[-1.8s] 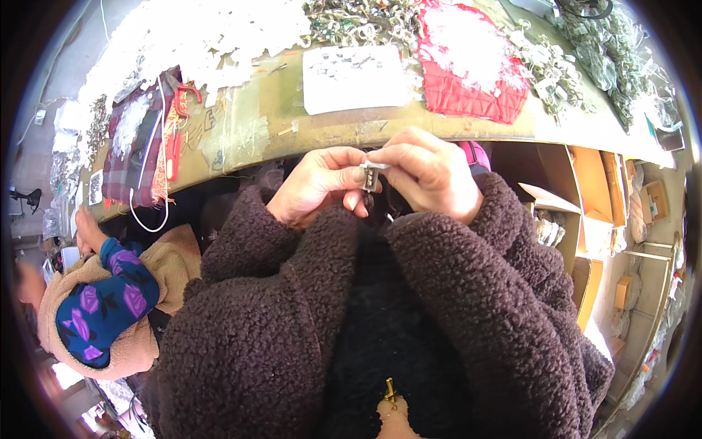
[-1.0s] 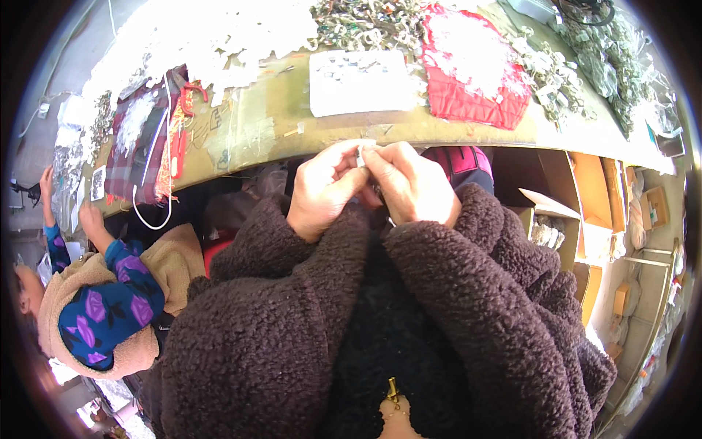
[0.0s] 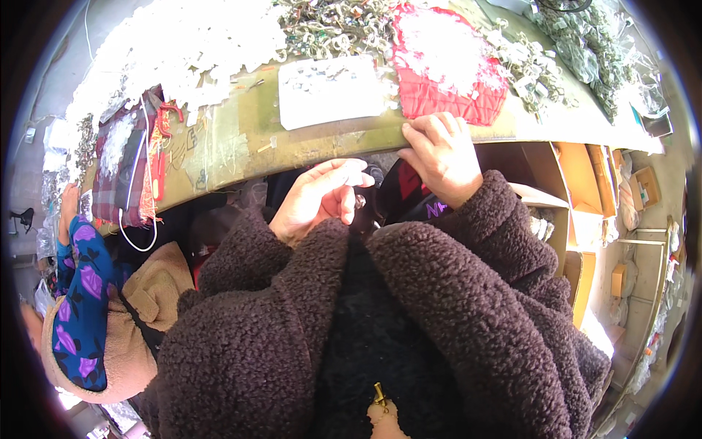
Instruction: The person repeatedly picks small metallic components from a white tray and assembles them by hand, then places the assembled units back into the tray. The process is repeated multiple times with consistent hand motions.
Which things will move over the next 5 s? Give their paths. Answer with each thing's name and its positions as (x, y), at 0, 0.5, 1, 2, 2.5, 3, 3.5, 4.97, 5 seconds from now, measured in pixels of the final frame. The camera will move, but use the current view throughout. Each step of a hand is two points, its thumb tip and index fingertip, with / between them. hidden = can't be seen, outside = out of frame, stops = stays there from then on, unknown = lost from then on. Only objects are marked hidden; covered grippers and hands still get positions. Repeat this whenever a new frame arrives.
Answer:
left hand: (342, 168)/(362, 166) (352, 170)/(370, 165) (350, 170)/(367, 167) (352, 173)/(370, 167) (354, 175)/(368, 173) (361, 174)/(368, 172) (331, 62)/(325, 56) (370, 150)/(368, 147) (371, 152)/(368, 149)
right hand: (412, 151)/(413, 136) (394, 153)/(395, 151) (377, 171)/(380, 168) (384, 180)/(389, 175) (378, 184)/(381, 182) (379, 193)/(380, 179) (535, 47)/(557, 30) (389, 164)/(378, 145) (391, 159)/(382, 147)

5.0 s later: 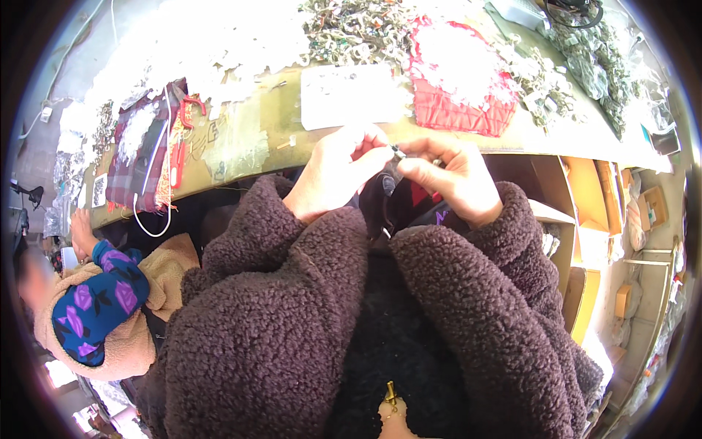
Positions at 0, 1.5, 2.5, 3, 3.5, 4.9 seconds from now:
small metal component with keychain clasp: (397, 155) (373, 131) (372, 149) (363, 157) (363, 144) (318, 148)
white plastic hinged casing: hidden (284, 118) (351, 135) (349, 137) (335, 136) (293, 133)
left hand: (386, 155)/(384, 153) (277, 94)/(281, 99) (362, 158)/(370, 142) (360, 159)/(362, 141) (352, 148)/(363, 136) (297, 146)/(316, 124)
right hand: (406, 162)/(397, 151) (382, 138)/(381, 134) (388, 153)/(388, 155) (376, 167)/(362, 157) (371, 156)/(376, 148) (385, 87)/(386, 82)

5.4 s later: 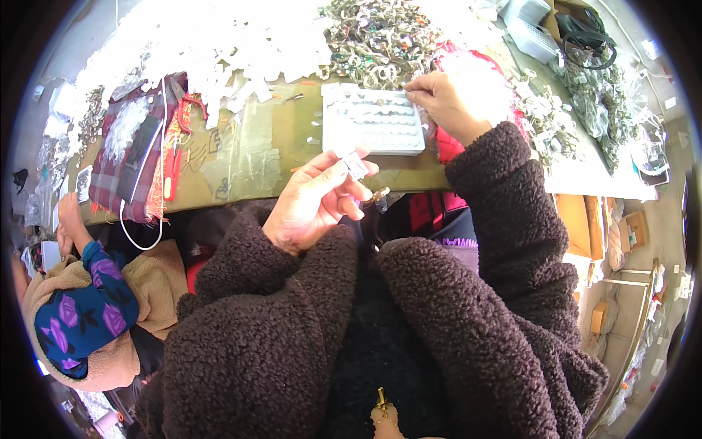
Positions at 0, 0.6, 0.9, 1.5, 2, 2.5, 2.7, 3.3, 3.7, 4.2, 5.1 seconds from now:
small metal component with keychain clasp: (358, 169) (361, 176) (368, 188) (371, 200) (353, 176) (364, 188) (367, 195) (371, 197) (380, 221) (377, 206) (314, 217)
white plastic hinged casing: (348, 157) (356, 159) (366, 166) (375, 172) (350, 160) (363, 167) (369, 169) (371, 170) (383, 200) (371, 190) (309, 208)
left hand: (339, 164)/(361, 151) (343, 168)/(367, 163) (353, 178)/(374, 173) (359, 187)/(376, 187) (336, 169)/(358, 164) (351, 180)/(370, 177) (355, 184)/(372, 184) (355, 187)/(374, 186) (373, 210)/(385, 209) (367, 199)/(375, 179) (298, 205)/(319, 207)
right hand: (407, 95)/(405, 88) (381, 176)/(376, 162) (383, 193)/(378, 179) (373, 200)/(379, 190) (396, 110)/(399, 105) (379, 179)/(380, 171) (380, 195)/(381, 188) (392, 187)/(387, 158) (391, 206)/(389, 196) (389, 209)/(384, 187) (313, 196)/(315, 162)

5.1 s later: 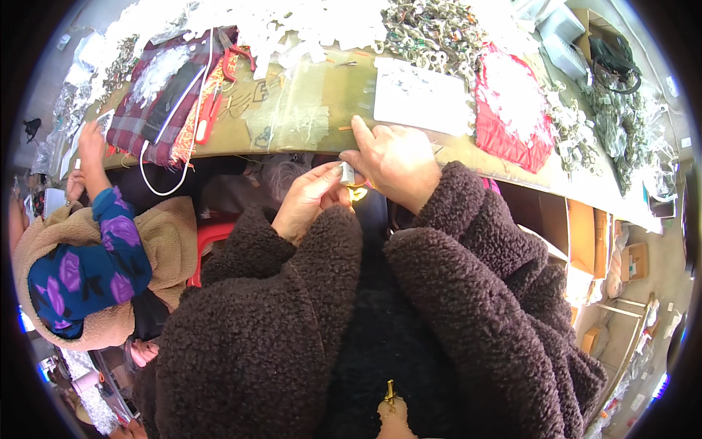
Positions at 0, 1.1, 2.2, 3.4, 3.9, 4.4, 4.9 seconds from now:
small metal component with keychain clasp: (350, 181) (396, 188) (413, 193) hidden hidden hidden hidden
white plastic hinged casing: (347, 172) (396, 184) (413, 188) hidden hidden hidden hidden
small metal component with keychain clasp: hidden hidden hidden (492, 43) (480, 98) (443, 152) (440, 164)
left hand: (337, 167)/(356, 173) (380, 173)/(398, 177) (409, 183)/(411, 181) (350, 102)/(356, 101) (432, 120)/(434, 102) (430, 151)/(440, 139) (431, 164)/(433, 155)
right hand: (354, 160)/(361, 126) (418, 190)/(409, 160) (426, 205)/(431, 193) (492, 39)/(487, 45) (494, 88)/(475, 93) (454, 154)/(454, 136) (444, 176)/(449, 157)

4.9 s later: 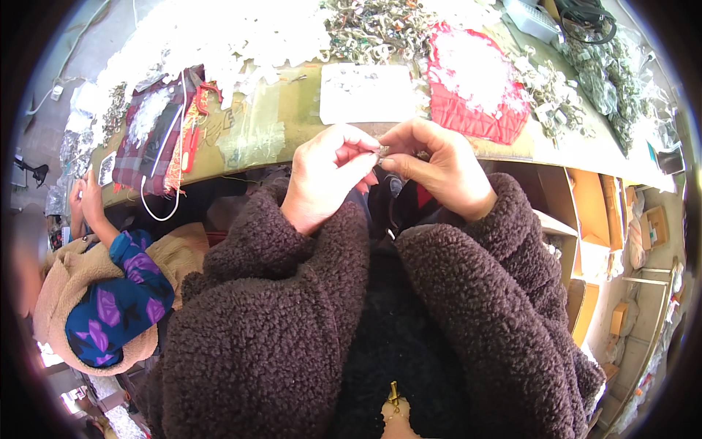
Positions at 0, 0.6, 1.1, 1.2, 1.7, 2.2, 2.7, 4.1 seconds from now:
small metal component with keychain clasp: (382, 153) (373, 150) (352, 146) (350, 146) (356, 122) (360, 150) (362, 158) (325, 142)
white plastic hinged casing: hidden hidden hidden hidden (341, 132) (342, 138) (345, 142) (301, 127)
left hand: (372, 155)/(374, 146) (361, 149)/(364, 146) (258, 78)/(251, 81) (256, 78)/(247, 82) (336, 136)/(350, 128) (356, 159)/(366, 143) (362, 164)/(364, 148) (312, 139)/(331, 128)
right hand: (387, 164)/(389, 144) (379, 163)/(382, 145) (365, 148)/(365, 140) (363, 149)/(363, 144) (370, 120)/(366, 122) (373, 148)/(366, 149) (372, 157)/(363, 152) (397, 98)/(398, 90)

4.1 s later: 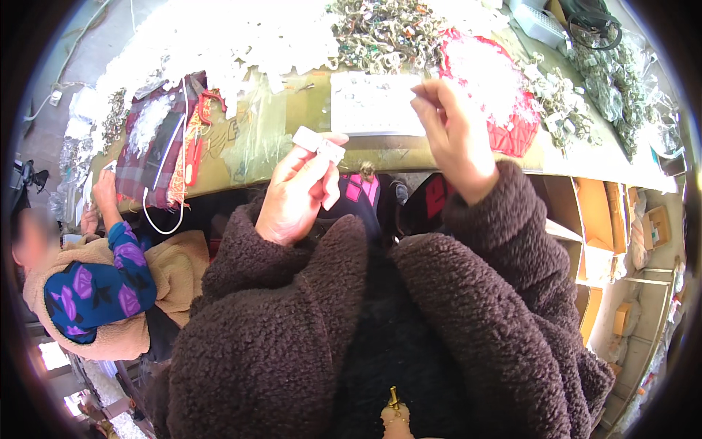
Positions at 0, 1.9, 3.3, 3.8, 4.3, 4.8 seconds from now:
small metal component with keychain clasp: (336, 156) (363, 165) (357, 161) (366, 179) (371, 188) (374, 190)
white plastic hinged casing: (310, 140) (363, 144) (353, 141) (363, 151) (370, 176) (373, 179)
left hand: (323, 153)/(342, 141) (354, 162)/(372, 160) (347, 157)/(363, 154) (357, 170)/(374, 167) (368, 180)/(381, 181) (365, 183)/(381, 184)
right hand: (411, 110)/(412, 102) (369, 165)/(372, 159) (371, 154)/(372, 144) (377, 171)/(376, 164) (379, 179)/(374, 166) (390, 185)/(382, 167)

